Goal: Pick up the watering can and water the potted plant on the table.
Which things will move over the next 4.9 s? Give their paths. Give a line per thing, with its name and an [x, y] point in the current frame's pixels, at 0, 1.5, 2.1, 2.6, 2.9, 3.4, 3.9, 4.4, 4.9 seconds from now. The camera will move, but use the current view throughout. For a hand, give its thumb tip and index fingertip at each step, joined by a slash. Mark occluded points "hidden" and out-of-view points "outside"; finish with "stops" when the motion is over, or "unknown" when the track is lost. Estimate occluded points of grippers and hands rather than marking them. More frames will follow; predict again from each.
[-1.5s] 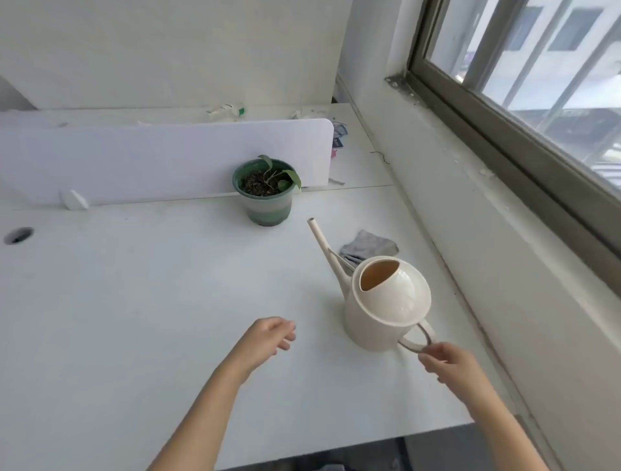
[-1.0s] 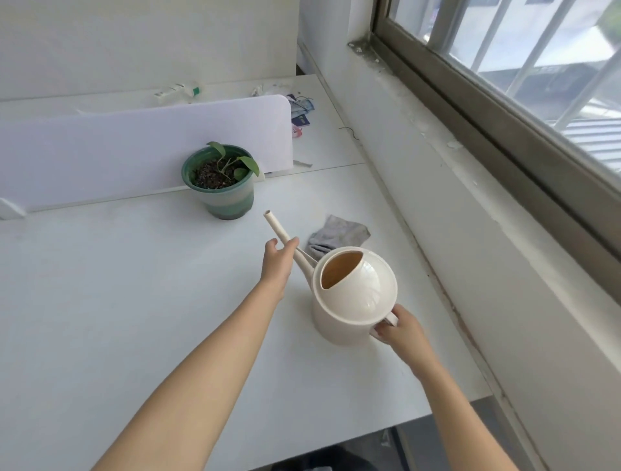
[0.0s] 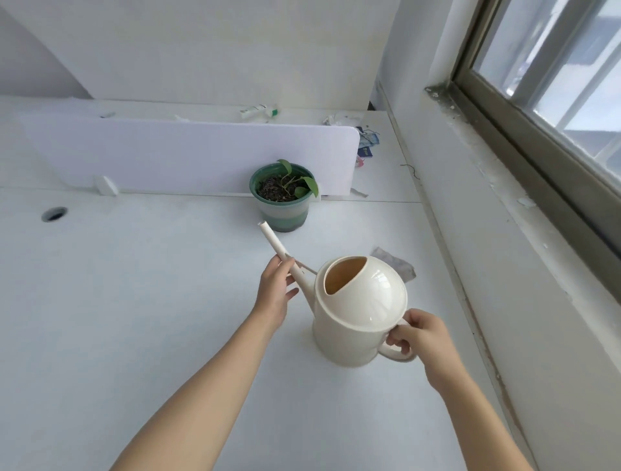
cream watering can: [357, 309] [312, 260] [320, 247] [299, 249] [309, 273] [317, 327] [265, 330] [219, 320] [204, 317]
left hand: [293, 260]/[298, 266] [277, 213]/[283, 218] [294, 206]/[296, 207] [267, 203]/[269, 206] [273, 221]/[279, 226] [261, 259]/[271, 257] [193, 280]/[198, 281] [129, 286]/[142, 284] [120, 289]/[133, 285]
right hand: [390, 336]/[399, 336] [323, 244]/[310, 261] [296, 215]/[323, 249] [301, 238]/[291, 253] [314, 266]/[302, 281] [334, 359]/[325, 367] [288, 360]/[285, 362] [249, 335]/[243, 338] [229, 326]/[230, 332]

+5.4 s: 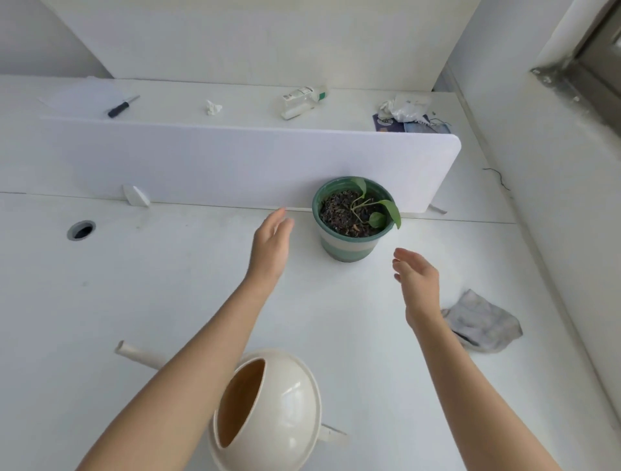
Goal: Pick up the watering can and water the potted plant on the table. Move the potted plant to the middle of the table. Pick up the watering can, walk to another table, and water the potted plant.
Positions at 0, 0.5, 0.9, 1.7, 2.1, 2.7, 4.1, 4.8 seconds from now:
cream watering can: [267, 413] [267, 413] [267, 413] [267, 413] [267, 413] [276, 404] outside hidden
left hand: [286, 218]/[282, 206] [321, 203]/[310, 197] [307, 198]/[317, 194] [235, 245]/[237, 228] [86, 394]/[108, 374] [171, 366]/[178, 348] unknown
right hand: [394, 266]/[391, 248] [372, 237]/[384, 214] [382, 234]/[389, 217] [371, 299]/[364, 280] [332, 404]/[318, 400] [305, 436]/[314, 435] outside unknown

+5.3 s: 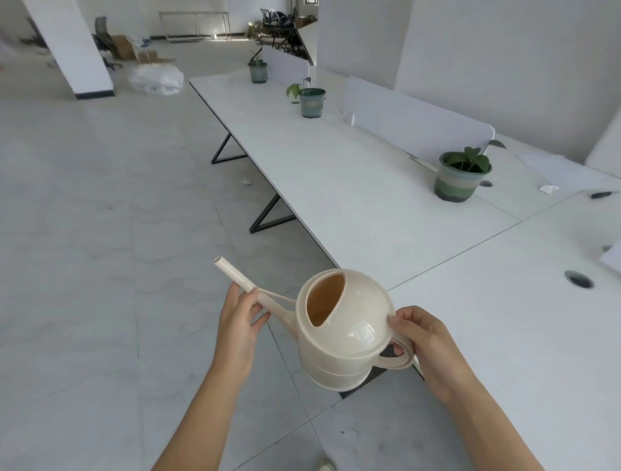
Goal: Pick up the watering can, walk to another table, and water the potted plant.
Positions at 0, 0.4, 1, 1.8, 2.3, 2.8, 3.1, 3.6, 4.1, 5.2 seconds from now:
cream watering can: [343, 327] [331, 252] [337, 198] [410, 203] [432, 194] [434, 203] [446, 203] [448, 202] [438, 201] [398, 235]
left hand: [256, 288]/[261, 279] [268, 221]/[271, 214] [308, 156]/[311, 147] [395, 156]/[402, 157] [432, 150]/[433, 150] [438, 163]/[441, 162] [449, 167]/[447, 168] [451, 163]/[442, 159] [443, 157]/[440, 159] [376, 171]/[382, 171]
right hand: [381, 319]/[394, 327] [363, 238]/[368, 242] [347, 184]/[351, 191] [421, 184]/[420, 184] [433, 166]/[439, 161] [433, 158]/[439, 157] [441, 136]/[451, 151] [439, 145]/[452, 151] [429, 147]/[438, 152] [407, 208]/[404, 204]

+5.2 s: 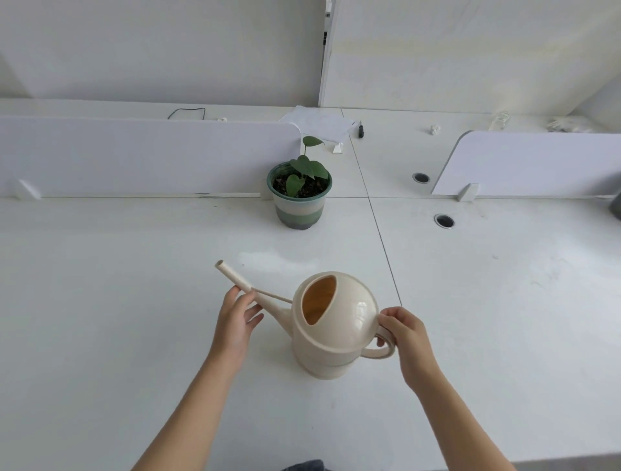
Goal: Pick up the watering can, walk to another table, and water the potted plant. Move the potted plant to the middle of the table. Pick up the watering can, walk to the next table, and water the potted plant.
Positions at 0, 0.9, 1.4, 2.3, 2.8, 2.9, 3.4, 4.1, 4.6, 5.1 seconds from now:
cream watering can: [334, 323] [274, 338] [272, 348] [272, 348] [272, 348] [272, 348] [272, 348] [286, 333] [285, 328] [274, 350]
left hand: [253, 290]/[255, 279] [184, 333]/[175, 320] [240, 227]/[244, 219] [277, 191]/[267, 181] [279, 186]/[267, 179] [273, 186]/[262, 179] [135, 274]/[148, 263] [181, 332]/[162, 318] [193, 333]/[179, 318] [144, 388]/[157, 379]
right hand: [377, 320]/[378, 324] [309, 327]/[312, 328] [332, 233]/[328, 222] [319, 184]/[318, 173] [316, 181]/[323, 177] [321, 179]/[335, 178] [345, 262]/[338, 258] [311, 333]/[306, 337] [315, 342]/[323, 353] [337, 378]/[350, 381]

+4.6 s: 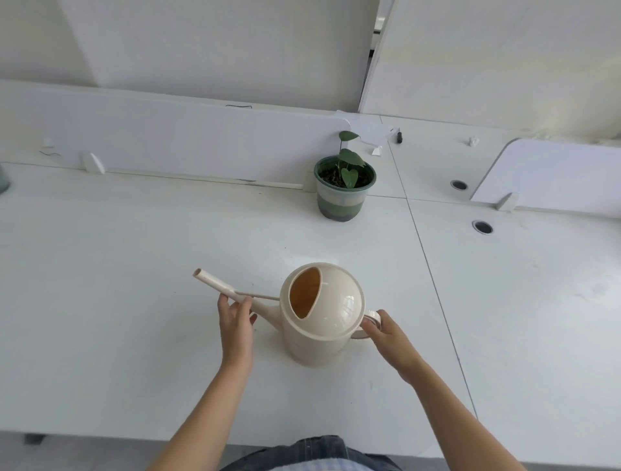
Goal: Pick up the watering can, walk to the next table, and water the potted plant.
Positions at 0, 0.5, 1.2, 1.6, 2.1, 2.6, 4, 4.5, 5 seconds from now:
cream watering can: [321, 312] [319, 324] outside outside outside outside outside outside outside
left hand: [247, 297]/[234, 283] [219, 328]/[229, 322] outside unknown
right hand: [360, 319]/[367, 330] [397, 339]/[407, 347] outside unknown

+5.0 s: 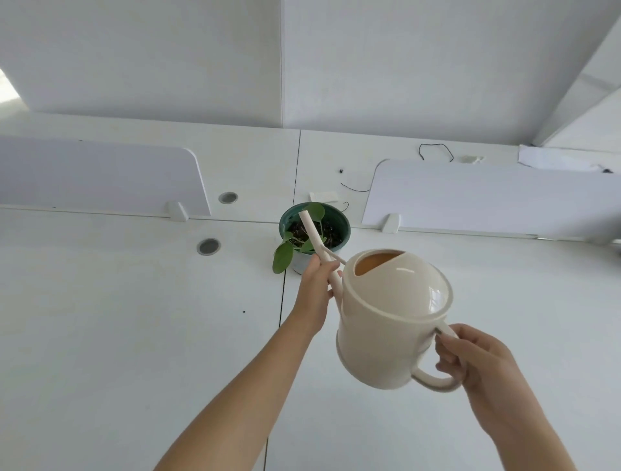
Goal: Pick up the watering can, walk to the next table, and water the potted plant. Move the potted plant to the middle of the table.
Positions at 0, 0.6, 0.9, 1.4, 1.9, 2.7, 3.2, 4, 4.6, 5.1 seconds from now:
cream watering can: [392, 317] [402, 327] [424, 327] [424, 295] [419, 313] [376, 320] [377, 324] [332, 383] [285, 406] [285, 405]
left hand: [337, 263]/[342, 260] [348, 280]/[351, 277] [371, 278]/[370, 279] [378, 253]/[379, 255] [371, 266]/[369, 268] [337, 261]/[341, 264] [334, 265]/[338, 267] [254, 342]/[256, 334] [195, 397]/[200, 386] [157, 387]/[173, 376]
right hand: [437, 341]/[440, 351] [445, 334]/[449, 352] [476, 342]/[472, 350] [466, 299]/[469, 307] [466, 324]/[463, 332] [408, 336]/[415, 344] [423, 343]/[419, 347] [387, 382]/[392, 417] [342, 404]/[345, 428] [365, 351]/[350, 355]

